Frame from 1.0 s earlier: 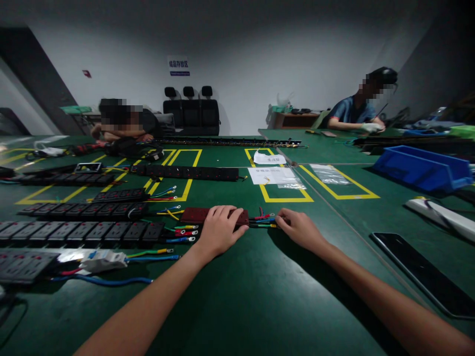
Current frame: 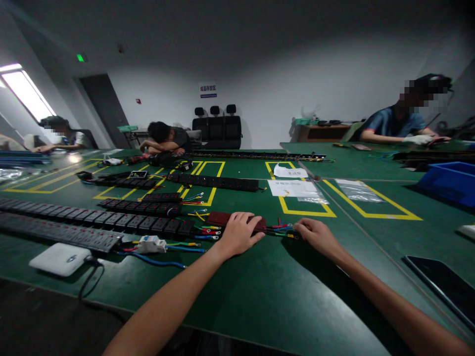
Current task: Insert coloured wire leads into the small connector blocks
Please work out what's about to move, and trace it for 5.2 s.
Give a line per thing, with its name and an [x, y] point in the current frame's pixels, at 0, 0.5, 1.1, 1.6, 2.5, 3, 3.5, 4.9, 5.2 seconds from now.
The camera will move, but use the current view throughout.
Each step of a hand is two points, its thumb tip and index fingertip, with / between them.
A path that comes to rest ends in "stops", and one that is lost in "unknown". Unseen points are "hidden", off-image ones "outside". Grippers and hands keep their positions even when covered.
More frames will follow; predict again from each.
dark red socket block with coloured leads: [236, 222] [236, 222] [236, 222] [236, 222] [236, 222] [236, 221] [241, 198] hidden [175, 188]
left hand: [265, 233]/[261, 217] [264, 233]/[261, 217] [265, 232]/[262, 217] [265, 232]/[262, 218] [265, 233]/[262, 218] [263, 235]/[261, 218] [259, 215]/[267, 199] unknown
right hand: [293, 224]/[295, 233] [287, 231]/[288, 235] [293, 227]/[296, 233] [293, 226]/[296, 233] [293, 225]/[296, 233] [300, 218]/[302, 223] [305, 213]/[305, 217] [298, 214]/[299, 217] [298, 214]/[299, 216]

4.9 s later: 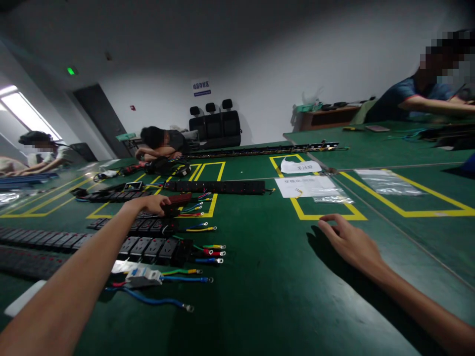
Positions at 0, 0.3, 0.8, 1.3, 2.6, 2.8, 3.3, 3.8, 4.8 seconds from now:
short black socket block with coloured leads: [156, 214] [156, 214] [172, 200] [244, 232] [246, 229] stops
right hand: [319, 221]/[320, 223] [319, 221]/[319, 223] [319, 220]/[319, 221] [319, 219]/[318, 221] [322, 229]/[320, 229] [322, 233]/[319, 228] [325, 232]/[319, 226] [327, 234]/[317, 232] [321, 231]/[320, 229]

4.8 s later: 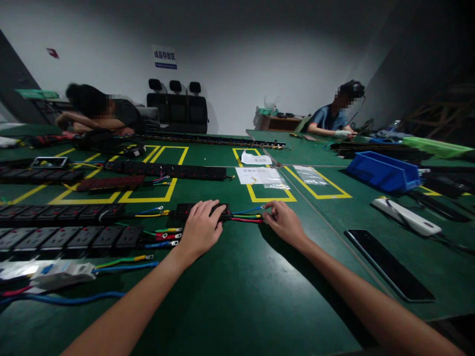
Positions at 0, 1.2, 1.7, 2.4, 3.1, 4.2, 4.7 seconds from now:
right hand: [265, 212]/[265, 211] [267, 213]/[264, 208] [266, 213]/[264, 209] [263, 210]/[260, 207] [265, 214]/[258, 204] [267, 217]/[261, 217] [267, 217]/[260, 214]

